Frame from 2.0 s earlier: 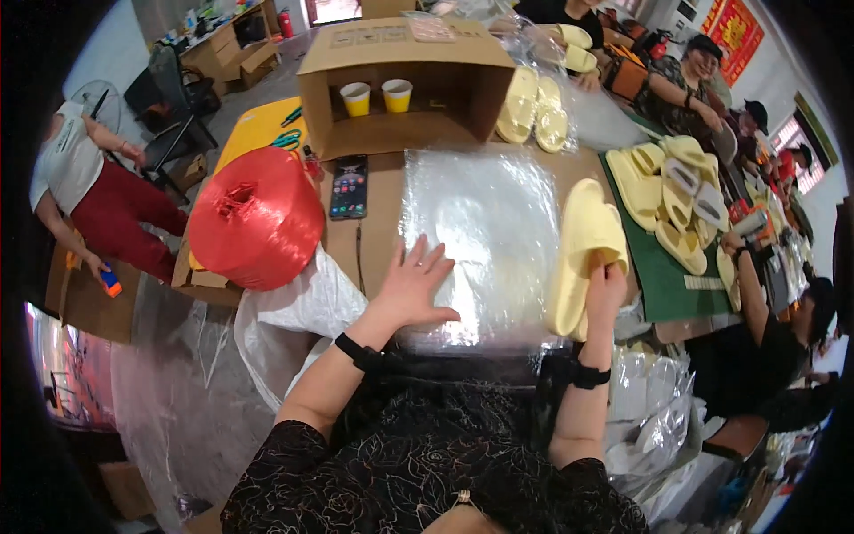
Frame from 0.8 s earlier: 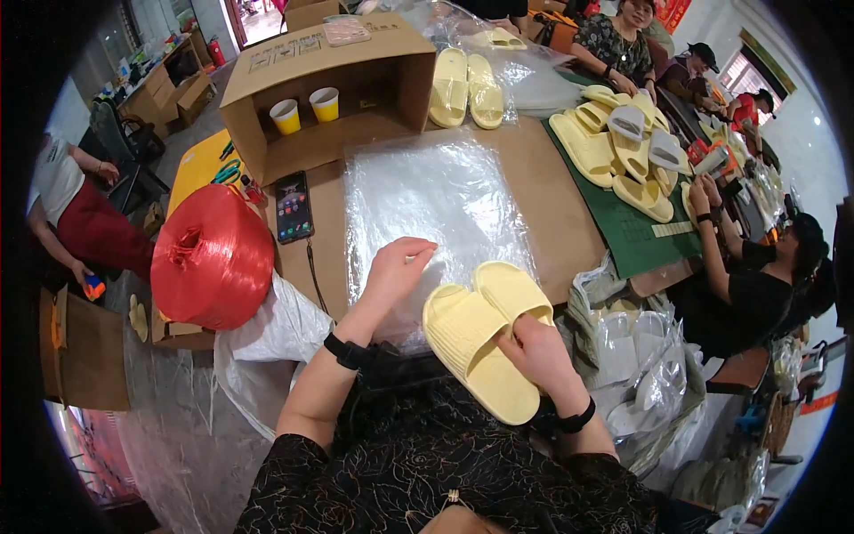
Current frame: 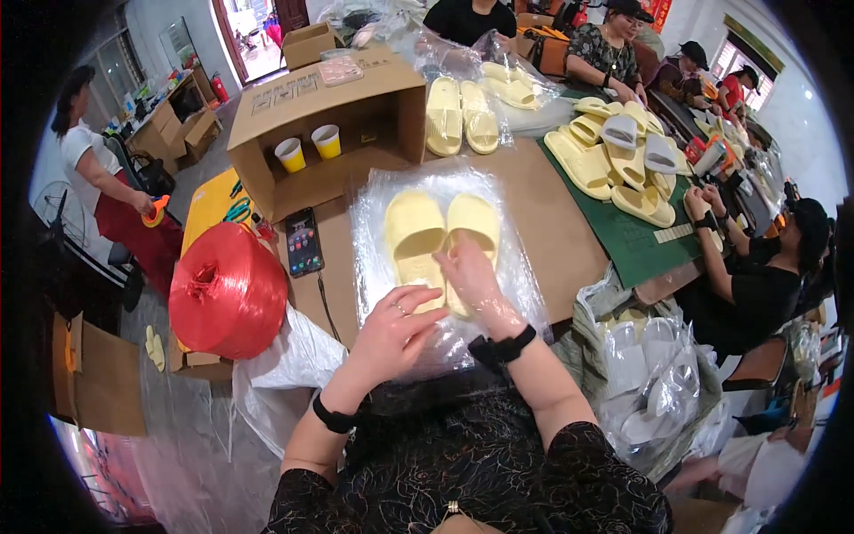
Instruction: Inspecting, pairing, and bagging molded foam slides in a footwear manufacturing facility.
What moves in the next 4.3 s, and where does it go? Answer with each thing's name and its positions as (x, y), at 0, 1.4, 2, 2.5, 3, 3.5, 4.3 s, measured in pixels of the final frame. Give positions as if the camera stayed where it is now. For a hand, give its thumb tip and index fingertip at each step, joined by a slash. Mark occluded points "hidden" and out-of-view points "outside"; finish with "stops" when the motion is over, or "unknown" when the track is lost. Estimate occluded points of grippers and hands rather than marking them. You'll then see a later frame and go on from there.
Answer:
pair of yellow foam slides: (442, 248) (424, 230) (296, 466) hidden hidden hidden hidden
clear plastic bag: (444, 262) (433, 239) (293, 471) hidden hidden hidden hidden
left hand: (432, 327)/(446, 312) (411, 237)/(398, 237) (291, 467)/(290, 457) (338, 349)/(340, 344) (316, 410)/(315, 407) (387, 351)/(389, 324) (399, 347)/(400, 317)
right hand: (441, 258)/(456, 242) (498, 294)/(492, 279) (513, 280)/(508, 270) (503, 288)/(498, 279) (498, 285)/(497, 270) (545, 245)/(543, 234) (586, 181)/(606, 174)

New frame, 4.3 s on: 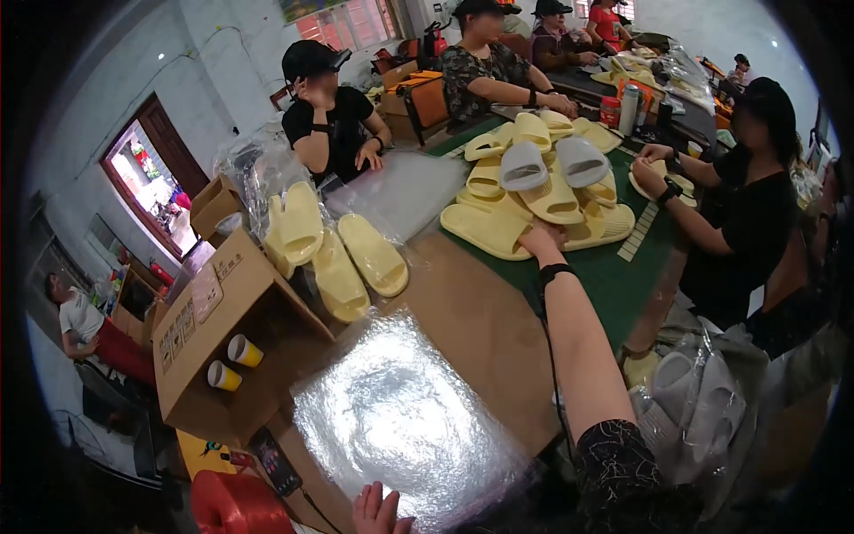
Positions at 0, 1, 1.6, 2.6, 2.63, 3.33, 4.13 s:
pair of yellow foam slides: (534, 230) (539, 345) (529, 317) (414, 453) (418, 451) (536, 399) (568, 431)
right hand: (523, 234)/(541, 210) (567, 284)/(570, 267) (502, 312)/(531, 312) (422, 454)/(442, 440) (424, 451)/(444, 438) (551, 401)/(566, 408) (582, 439)/(582, 425)

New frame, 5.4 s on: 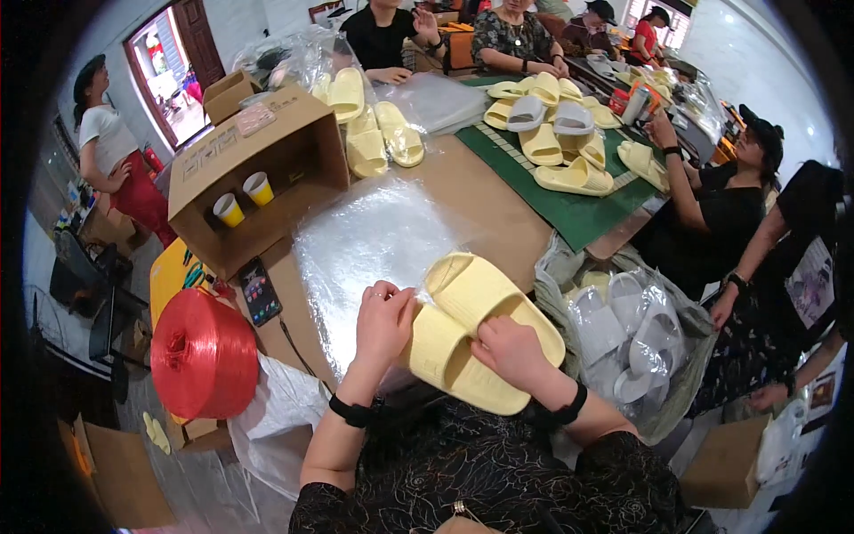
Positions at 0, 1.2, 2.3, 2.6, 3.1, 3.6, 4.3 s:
pair of yellow foam slides: (478, 331) (386, 252) stops
left hand: (412, 302)/(411, 292) (422, 348)/(419, 320) (448, 360)/(452, 331) (445, 356)/(450, 331) (449, 369)/(448, 331) (530, 383)/(503, 343) (542, 350)/(512, 326)
right hand: (474, 343)/(486, 338) (431, 328)/(425, 306) (526, 405)/(538, 403) (523, 406)/(539, 395) (519, 417)/(526, 404) (513, 426)/(520, 408) (525, 419)/(537, 412)

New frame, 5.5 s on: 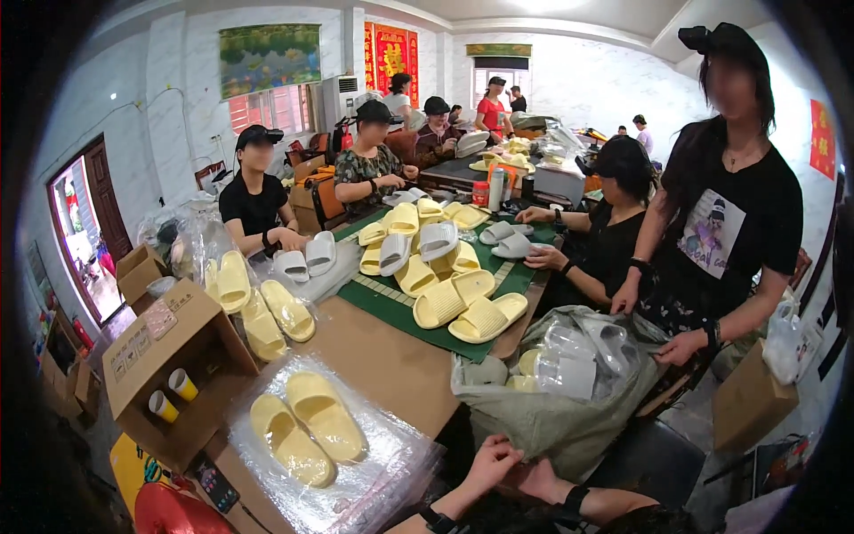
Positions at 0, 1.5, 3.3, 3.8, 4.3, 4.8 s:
green woven sack of bagged slides: (560, 390) (588, 398) (594, 364) (590, 372) (586, 374) (596, 387)
left hand: (521, 454)/(515, 457) (518, 426)/(524, 408) (332, 505)/(328, 491) (334, 509)/(299, 482) stops
right hand: (527, 448)/(510, 450) (557, 464)/(558, 474) (576, 390)/(570, 396) (577, 389)/(570, 394) (585, 390)/(577, 398) (591, 399)/(584, 402)

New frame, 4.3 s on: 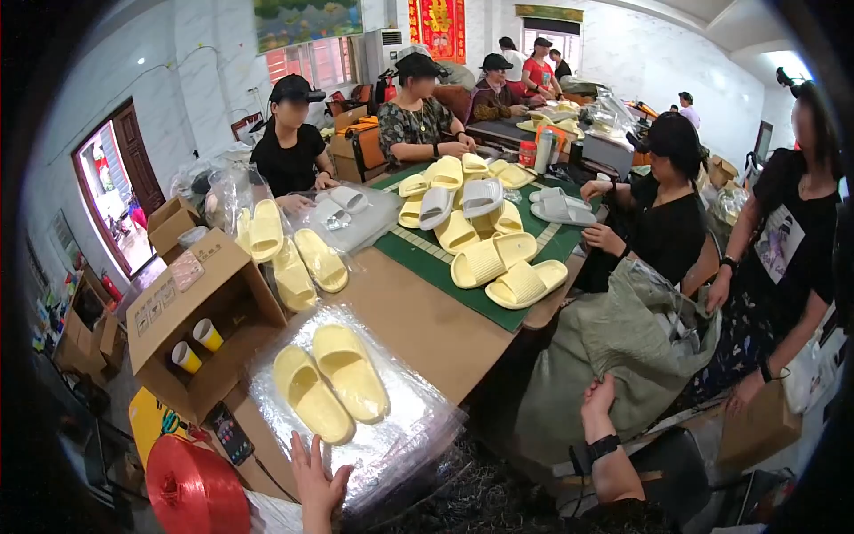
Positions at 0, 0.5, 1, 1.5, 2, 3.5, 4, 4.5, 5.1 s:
pair of yellow foam slides: (331, 382) (331, 382) (331, 382) (331, 382) (331, 382) (327, 388) (333, 384) (257, 516) outside
clear plastic bag: (348, 399) (348, 399) (348, 399) (348, 399) (348, 399) (336, 402) (341, 396) (260, 519) outside
green woven sack of bagged slides: (618, 358) (624, 372) (646, 378) (660, 394) (586, 439) (586, 439) (586, 439) hidden hidden
left hand: (352, 468)/(316, 439) (346, 468)/(314, 437) (344, 465)/(314, 432) (340, 469)/(311, 436) (350, 462)/(318, 432) (329, 420)/(300, 408) (329, 376)/(319, 379) (243, 527)/(235, 511) (301, 524)/(303, 527)
right hand: (611, 372)/(601, 378) (614, 381)/(607, 384) (641, 383)/(639, 378) (691, 398)/(686, 401) (497, 360)/(497, 354) (391, 398)/(383, 392) (394, 392)/(390, 389) (400, 389)/(397, 385) (403, 395)/(399, 392)

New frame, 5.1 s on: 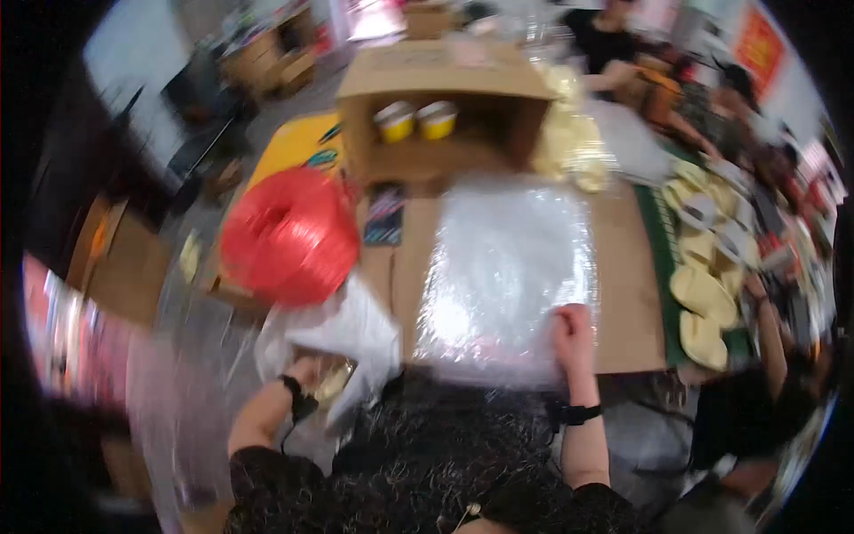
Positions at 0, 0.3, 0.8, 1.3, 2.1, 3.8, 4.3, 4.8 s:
pair of yellow foam slides: (702, 316) (702, 316) (706, 318) (660, 298) (631, 278) (637, 368) (632, 368) (605, 375)
left hand: (355, 335)/(352, 339) (404, 314)/(400, 314) (323, 398)/(322, 396) (467, 325)/(472, 304) (485, 331)/(487, 301) (511, 354)/(520, 323) (515, 336)/(523, 302) (506, 295)/(512, 297)
right hand: (561, 321)/(561, 316) (557, 317)/(558, 311) (699, 313)/(720, 313) (658, 293)/(665, 290) (632, 277)/(635, 270) (638, 377)/(648, 367) (630, 377)/(644, 364) (610, 386)/(623, 370)

